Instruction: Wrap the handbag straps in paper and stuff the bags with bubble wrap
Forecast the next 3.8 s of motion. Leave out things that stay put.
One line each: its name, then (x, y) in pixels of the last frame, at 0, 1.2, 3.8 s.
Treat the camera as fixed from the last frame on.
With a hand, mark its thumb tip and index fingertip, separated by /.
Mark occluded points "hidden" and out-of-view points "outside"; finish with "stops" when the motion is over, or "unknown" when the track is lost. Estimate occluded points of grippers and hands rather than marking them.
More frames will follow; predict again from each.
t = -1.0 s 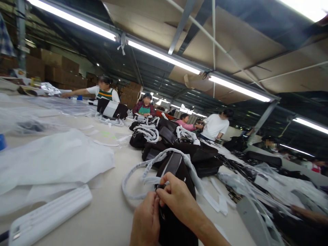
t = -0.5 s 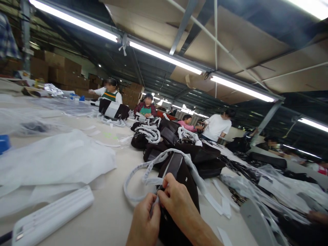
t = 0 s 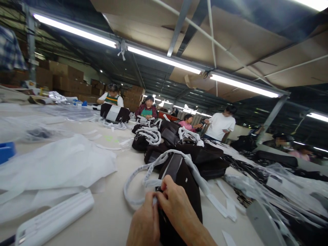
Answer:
black handbag with paper-wrapped straps: (179, 191) (183, 200) (178, 183)
left hand: (153, 202)/(158, 194) (161, 199)/(158, 203) unknown

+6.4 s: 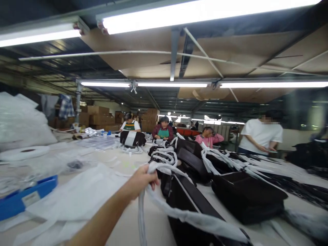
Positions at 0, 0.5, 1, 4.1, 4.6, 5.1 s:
black handbag with paper-wrapped straps: (192, 208) (132, 143) (122, 156) stops
black handbag with paper-wrapped straps: (246, 195) (246, 195) (247, 193) hidden (185, 212) (160, 126)
left hand: (157, 193)/(157, 191) (130, 118)/(117, 120) (161, 202)/(160, 193) unknown

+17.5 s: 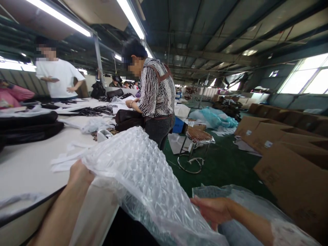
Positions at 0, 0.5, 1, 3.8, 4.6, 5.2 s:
long bubble wrap sheet: (151, 173) (147, 156) (149, 132) (148, 154) (136, 172) (145, 180)

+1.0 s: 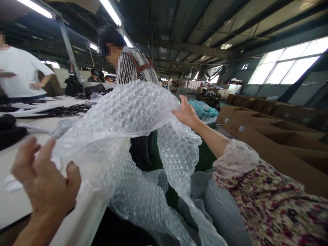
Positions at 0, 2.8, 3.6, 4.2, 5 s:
long bubble wrap sheet: (131, 130) (129, 154) (115, 177) (126, 183) (108, 179)
left hand: (79, 162)/(50, 136) (108, 163)/(109, 161) (99, 178)/(95, 187) (87, 183)/(80, 188) (79, 209)/(84, 204)
right hand: (172, 111)/(178, 96) (169, 172)/(169, 177) (178, 190)/(171, 180) (182, 165)/(186, 164) (173, 156)/(175, 156)

